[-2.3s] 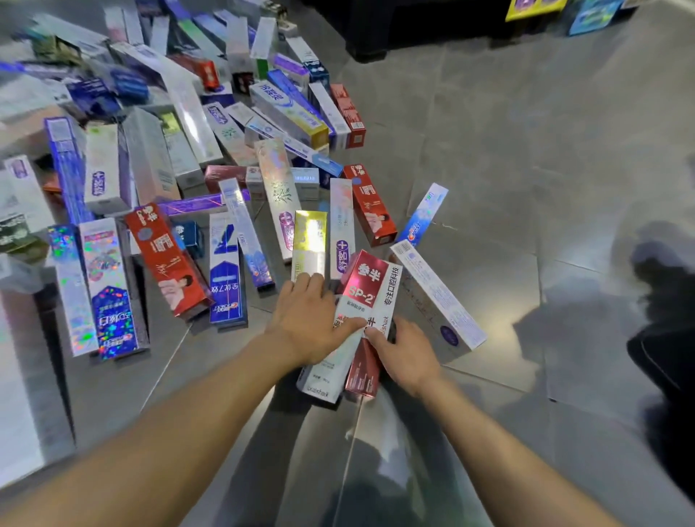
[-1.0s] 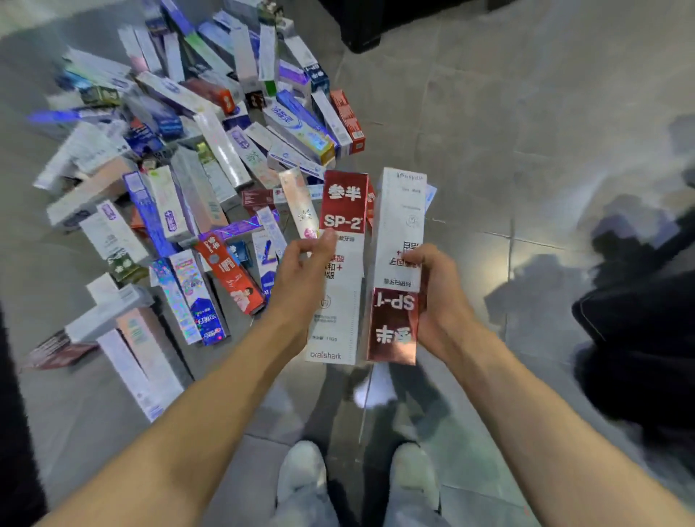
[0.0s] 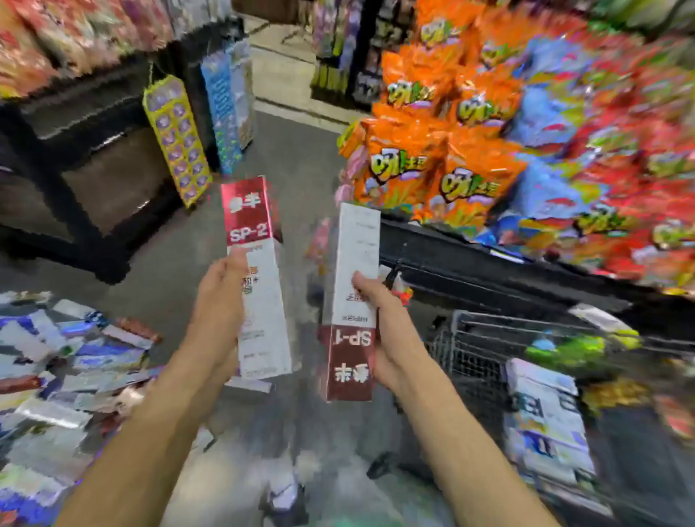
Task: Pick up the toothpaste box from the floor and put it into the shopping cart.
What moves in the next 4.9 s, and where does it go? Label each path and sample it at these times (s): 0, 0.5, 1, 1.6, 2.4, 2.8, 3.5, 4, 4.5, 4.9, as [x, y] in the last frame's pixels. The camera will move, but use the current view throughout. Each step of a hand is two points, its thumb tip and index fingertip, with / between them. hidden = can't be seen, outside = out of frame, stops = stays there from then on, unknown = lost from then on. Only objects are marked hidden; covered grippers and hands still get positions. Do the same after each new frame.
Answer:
red and white SP-2 toothpaste box: [256, 277] [550, 386] [654, 419] [521, 369] [478, 359] stops
dark red and white SP-1 toothpaste box: [353, 302] [673, 480] outside [619, 397] [543, 388] [518, 386] [480, 375] stops
left hand: [238, 248]/[254, 265] [594, 367]/[574, 370] outside/[664, 408] [526, 385]/[517, 360] [465, 376]/[476, 354] [450, 372]/[456, 351] [473, 362]/[461, 336] [478, 357]/[463, 329] [479, 352]/[465, 324] [459, 340]/[436, 325]
right hand: [346, 282]/[337, 283] [677, 456]/[632, 431] outside [602, 395]/[609, 384] [544, 405]/[541, 380] [524, 397]/[512, 375] [476, 385]/[469, 360] [478, 389]/[471, 362] [471, 378]/[473, 356] [476, 350]/[477, 343]

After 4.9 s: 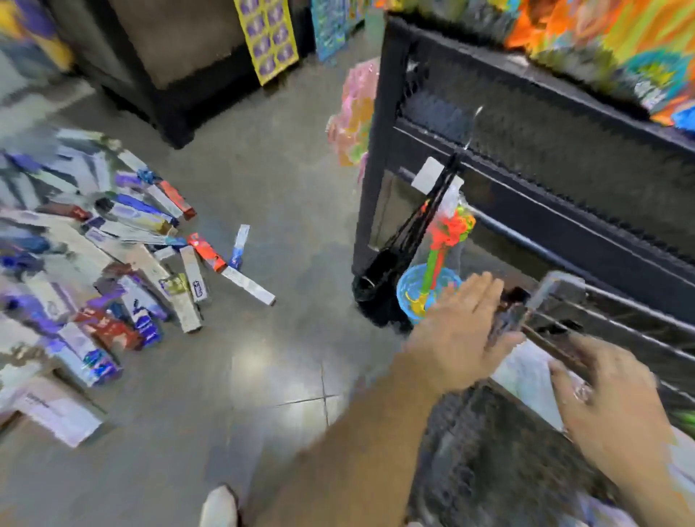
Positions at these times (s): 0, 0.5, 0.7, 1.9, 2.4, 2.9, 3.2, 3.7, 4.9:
gold and white SP-3 toothpaste box: hidden hidden [84, 268] [187, 303] [127, 230] outside outside outside [568, 443]
white toothpaste box with blue circle and orange logo: [249, 286] [249, 286] [249, 286] [240, 289] [152, 213] outside outside hidden outside
left hand: [520, 329]/[487, 286] [113, 272]/[121, 251] [92, 272]/[95, 252] [193, 300]/[179, 302] [130, 218]/[120, 221] outside outside unknown
right hand: [556, 366]/[568, 355] [195, 280]/[233, 257] [152, 269]/[185, 252] [237, 289]/[245, 284] [160, 208]/[154, 209] outside outside unknown

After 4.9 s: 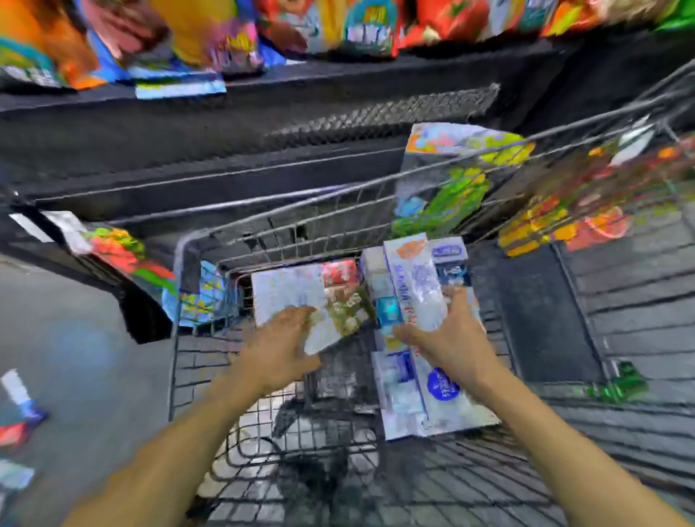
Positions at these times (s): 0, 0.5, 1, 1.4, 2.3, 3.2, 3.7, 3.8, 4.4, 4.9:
gold and white SP-3 toothpaste box: [315, 329] [297, 337] [295, 330] stops
white toothpaste box with blue circle and orange logo: [427, 326] [372, 315] [329, 343] [298, 364] [295, 359] stops
left hand: [327, 356]/[315, 316] [285, 362]/[295, 324] [265, 335]/[261, 301] [224, 315]/[188, 270] [220, 312]/[183, 267] outside outside outside outside outside
right hand: [395, 326]/[430, 293] [371, 348]/[372, 301] [339, 366]/[332, 325] [304, 381]/[286, 341] [271, 346]/[274, 313] outside outside outside [9, 410]/[25, 393] [7, 400]/[16, 389]

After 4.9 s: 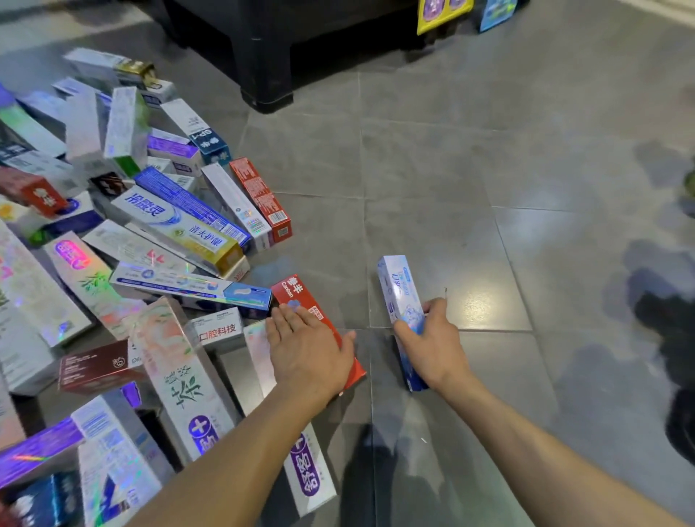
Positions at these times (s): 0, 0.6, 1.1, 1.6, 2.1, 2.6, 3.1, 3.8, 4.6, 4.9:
bright red toothpaste box: [318, 331] [349, 315] hidden hidden hidden hidden hidden hidden hidden hidden
blue Crest toothpaste box: [404, 322] [431, 329] hidden hidden hidden hidden hidden hidden hidden hidden
left hand: [351, 326]/[294, 301] [374, 326]/[343, 310] unknown
right hand: [399, 320]/[418, 319] [414, 334]/[426, 322] unknown

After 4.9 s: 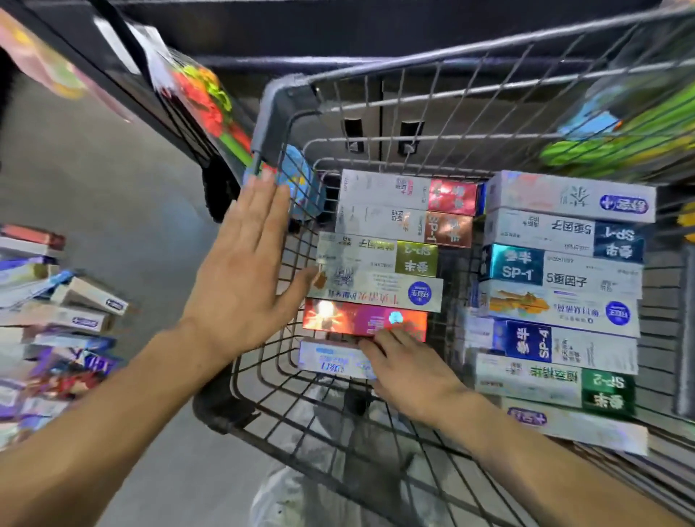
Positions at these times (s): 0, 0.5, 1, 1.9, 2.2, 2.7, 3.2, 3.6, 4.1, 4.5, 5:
blue Crest toothpaste box: [358, 362] [366, 350] [373, 356] stops
pink and white tea toothpaste box: [54, 316] [54, 316] [54, 316] [54, 316] [54, 316] [54, 316] [54, 316] [54, 316] [54, 316] [67, 316] [33, 312]
pink and white tea toothpaste box: [96, 296] [96, 296] [96, 296] [96, 296] [96, 296] [96, 296] [96, 296] [96, 296] [96, 296] [97, 299] [40, 289]
left hand: [310, 262]/[278, 188] [303, 260]/[274, 188] [302, 260]/[275, 187] [301, 267]/[280, 190] [218, 283]/[207, 181] outside outside outside [52, 313]/[35, 319] [66, 305]/[62, 318] [28, 300]/[31, 307]
right hand: [388, 392]/[375, 352] [399, 396]/[385, 351] [419, 234]/[453, 198] [372, 236]/[401, 193] [259, 277]/[339, 173] unknown

